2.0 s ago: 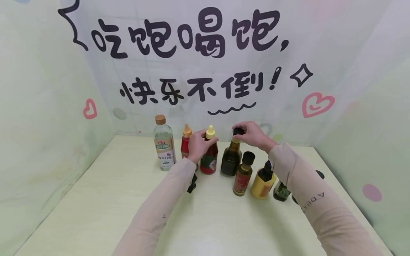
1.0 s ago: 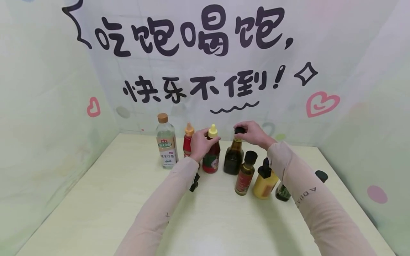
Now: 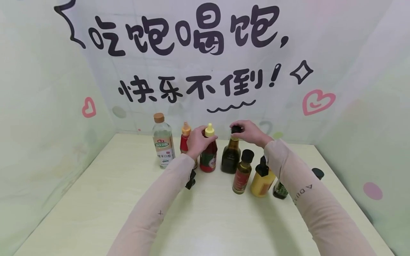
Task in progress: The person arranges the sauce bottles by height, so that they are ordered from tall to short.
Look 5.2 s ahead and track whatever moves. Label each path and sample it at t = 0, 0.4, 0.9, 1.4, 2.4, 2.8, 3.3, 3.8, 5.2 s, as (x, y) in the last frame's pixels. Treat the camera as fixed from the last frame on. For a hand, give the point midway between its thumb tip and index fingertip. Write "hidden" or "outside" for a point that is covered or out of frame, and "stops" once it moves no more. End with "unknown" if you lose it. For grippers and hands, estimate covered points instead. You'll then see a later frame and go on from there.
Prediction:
small brown bottle with red label and black cap: (242, 174) (242, 174) (242, 174) (242, 174) (242, 174) (242, 174) (242, 174) (242, 173) (247, 160)
left hand: (215, 133) (214, 132) (213, 128) (221, 129) (255, 158) (253, 160) (252, 160) (252, 160) (256, 145)
right hand: (232, 132) (232, 130) (241, 126) (254, 131) (263, 153) (265, 160) (265, 165) stops

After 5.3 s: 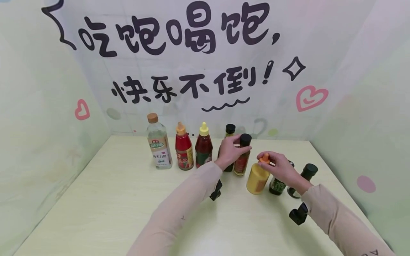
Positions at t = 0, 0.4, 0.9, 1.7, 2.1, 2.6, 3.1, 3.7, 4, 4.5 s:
yellow squeeze bottle with orange cap: (258, 176) (259, 177) (258, 177) (259, 176) (259, 176) (259, 176) (259, 175) (260, 176) (262, 172) (267, 161)
right hand: (259, 162) (259, 162) (259, 162) (259, 162) (259, 162) (259, 161) (260, 162) (262, 163) (265, 158) (269, 146)

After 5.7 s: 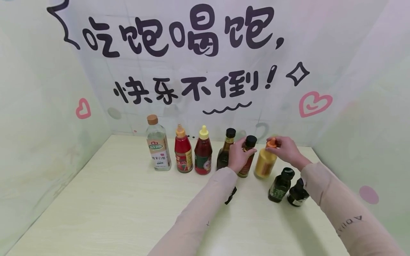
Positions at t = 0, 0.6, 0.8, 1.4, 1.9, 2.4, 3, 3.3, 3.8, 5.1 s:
left hand: (255, 144) (255, 143) (255, 143) (255, 144) (255, 145) (254, 143) (252, 142) (255, 145) (267, 150) (294, 177)
right hand: (268, 146) (266, 146) (266, 147) (267, 148) (268, 148) (268, 146) (276, 145) (282, 146) (295, 147) (307, 174)

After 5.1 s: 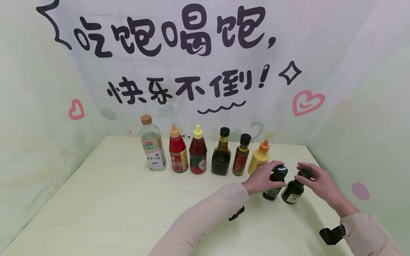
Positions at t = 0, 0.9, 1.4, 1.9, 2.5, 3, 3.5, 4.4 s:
dark bottle with green label and shiny cap: (274, 185) (275, 185) (274, 185) (274, 185) (274, 184) (275, 177) (275, 171) (278, 170)
left hand: (287, 174) (286, 174) (285, 174) (284, 173) (283, 173) (285, 166) (284, 162) (288, 159)

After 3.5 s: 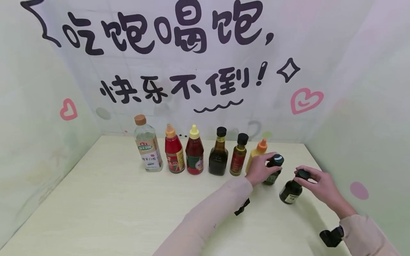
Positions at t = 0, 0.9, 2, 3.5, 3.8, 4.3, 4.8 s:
dark bottle with white label and dark green cap: (292, 189) (292, 189) (292, 189) (292, 189) (292, 190) (293, 188) (299, 180)
right hand: (297, 177) (297, 176) (297, 176) (297, 175) (297, 175) (301, 173) (306, 162)

